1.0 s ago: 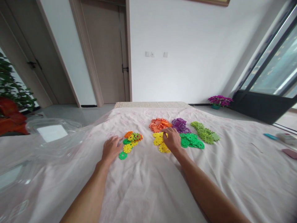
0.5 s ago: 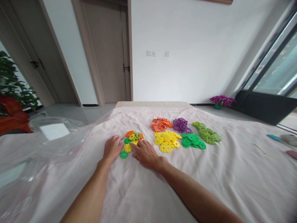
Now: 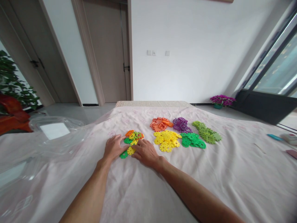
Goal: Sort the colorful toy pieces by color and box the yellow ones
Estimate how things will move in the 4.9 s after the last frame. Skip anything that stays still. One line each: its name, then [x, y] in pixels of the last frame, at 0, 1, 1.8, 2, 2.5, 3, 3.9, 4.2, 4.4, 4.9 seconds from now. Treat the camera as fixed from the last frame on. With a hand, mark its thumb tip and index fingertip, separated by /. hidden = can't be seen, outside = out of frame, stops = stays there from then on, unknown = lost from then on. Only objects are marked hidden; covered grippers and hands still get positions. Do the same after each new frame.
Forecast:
lime green square frame piece: hidden hidden hidden hidden hidden hidden [139, 142] [144, 138] [175, 122] [215, 133]
orange toothed square piece: [129, 133] [129, 133] [129, 133] [129, 133] [129, 133] [132, 131] [125, 142] stops
left hand: [128, 145]/[126, 137] [124, 143]/[126, 137] [125, 143]/[125, 137] [125, 143]/[125, 137] [125, 143]/[125, 137] [135, 133]/[135, 130] [127, 140]/[130, 138] stops
right hand: [132, 156]/[132, 148] [169, 133]/[170, 137] [134, 154]/[136, 152] [137, 148]/[139, 151] [166, 135]/[167, 139] [152, 141]/[156, 148] [139, 149]/[140, 143] [147, 138]/[147, 139] [179, 124]/[178, 124] [212, 133]/[215, 132]

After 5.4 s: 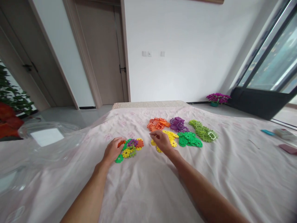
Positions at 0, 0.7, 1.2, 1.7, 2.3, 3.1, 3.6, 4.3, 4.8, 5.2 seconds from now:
lime green square frame piece: [132, 152] [140, 136] [196, 129] hidden hidden hidden hidden hidden hidden hidden
orange toothed square piece: [140, 143] [140, 143] [140, 143] [140, 143] [140, 143] [145, 138] hidden hidden hidden hidden
purple square frame piece: [133, 143] [133, 143] [133, 143] [133, 143] [133, 143] [141, 137] [139, 135] [139, 135] [169, 123] [175, 125]
orange toothed square piece: [121, 144] [121, 143] [122, 144] [121, 142] [123, 139] stops
yellow snowflake disc: [126, 153] [126, 153] [126, 153] [127, 165] [127, 151] stops
left hand: [122, 144]/[125, 140] [123, 144]/[126, 140] [126, 145]/[126, 139] [123, 178]/[130, 144] [122, 142]/[122, 136] [122, 145]/[124, 140] stops
right hand: [153, 137]/[151, 135] [145, 140]/[146, 142] [195, 127]/[197, 129] [197, 133]/[197, 129] [151, 138]/[148, 135] [149, 137]/[147, 136] unknown

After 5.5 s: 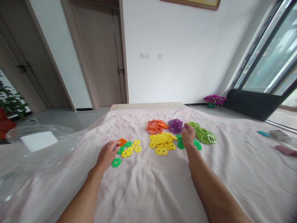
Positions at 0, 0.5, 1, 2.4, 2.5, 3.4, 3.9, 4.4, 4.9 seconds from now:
purple square frame piece: [178, 128] [186, 130] stops
orange toothed square piece: [122, 142] [125, 145] [130, 146] [152, 129] stops
yellow snowflake disc: [138, 149] [138, 149] hidden [140, 146] [145, 141] hidden hidden hidden hidden
yellow snowflake disc: [137, 142] [137, 142] [137, 142] [137, 142] [137, 142] [135, 143] [147, 139] hidden hidden
yellow snowflake disc: [129, 151] [129, 151] [129, 151] [129, 151] [129, 151] [129, 151] [129, 151] [129, 151] [135, 154]
left hand: [118, 147]/[121, 144] [119, 148]/[121, 147] [127, 147]/[126, 147] [119, 146]/[122, 145] stops
right hand: [184, 128]/[184, 124] [153, 136]/[147, 135] [135, 147]/[133, 147] [142, 144]/[141, 145] [147, 138]/[144, 139] [136, 149]/[134, 144] [148, 139]/[145, 138] [149, 142]/[145, 142] [132, 161]/[131, 154]

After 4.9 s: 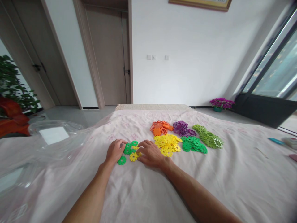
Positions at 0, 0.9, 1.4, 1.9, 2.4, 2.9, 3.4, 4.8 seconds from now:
yellow snowflake disc: [140, 154] [152, 141] hidden hidden hidden hidden hidden hidden
yellow snowflake disc: [134, 157] [134, 157] [134, 157] [135, 158] [151, 142] [167, 136] hidden hidden
yellow snowflake disc: [135, 148] [135, 148] [135, 148] [135, 148] [135, 148] [135, 148] [135, 147] [158, 138]
left hand: [124, 145]/[127, 144] [124, 145]/[127, 144] [123, 145]/[126, 144] [123, 145]/[126, 144] [124, 145]/[127, 144] [125, 145]/[128, 144] [130, 147]/[132, 142] [125, 145]/[130, 144]
right hand: [137, 160]/[136, 154] [154, 138]/[155, 143] [168, 132]/[170, 136] [133, 165]/[134, 158] [152, 139]/[149, 140] [164, 135]/[162, 135] [138, 152]/[136, 149] [160, 135]/[158, 136]

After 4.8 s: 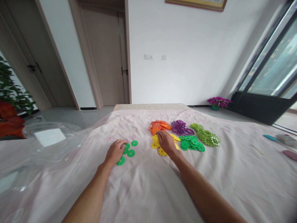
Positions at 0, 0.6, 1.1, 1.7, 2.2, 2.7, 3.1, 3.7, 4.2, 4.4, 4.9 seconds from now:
green snowflake disc: [131, 153] [131, 153] [132, 154] [139, 146] [183, 135] hidden hidden hidden hidden hidden hidden
green snowflake disc: [125, 151] [127, 153] [128, 154] [135, 144] [181, 132] hidden hidden hidden hidden hidden hidden
green snowflake disc: [135, 143] [135, 143] [135, 143] [135, 143] [135, 143] [135, 143] [134, 143] [134, 150] [144, 142] [164, 131] hidden
right hand: [158, 134]/[156, 135] [141, 152]/[137, 149] [131, 161]/[130, 154] [141, 143]/[142, 147] [185, 130]/[185, 135] [161, 135]/[159, 135] [135, 153]/[133, 142] [134, 153]/[134, 151] [146, 142]/[142, 140] [166, 129]/[163, 128] [186, 129]/[183, 126]

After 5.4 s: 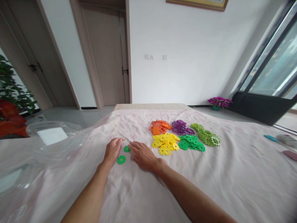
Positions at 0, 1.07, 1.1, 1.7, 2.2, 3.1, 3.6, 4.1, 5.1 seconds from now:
green snowflake disc: [127, 149] [157, 135] [161, 133] hidden hidden hidden hidden hidden hidden
green snowflake disc: [121, 160] [121, 160] [121, 160] [121, 160] [119, 159] [174, 130] hidden hidden hidden
left hand: [121, 140]/[124, 140] [122, 142]/[125, 141] [122, 143]/[125, 141] [122, 142]/[124, 141] [121, 141]/[123, 139] [121, 141]/[124, 140] [121, 143]/[123, 141] [124, 145]/[124, 139] [116, 155]/[111, 148]
right hand: [132, 157]/[128, 147] [160, 133]/[157, 133] [163, 131]/[161, 131] [168, 129]/[166, 128] [121, 175]/[117, 164] [177, 129]/[174, 126] [166, 131]/[161, 130] [133, 165]/[130, 156] [137, 171]/[136, 162]

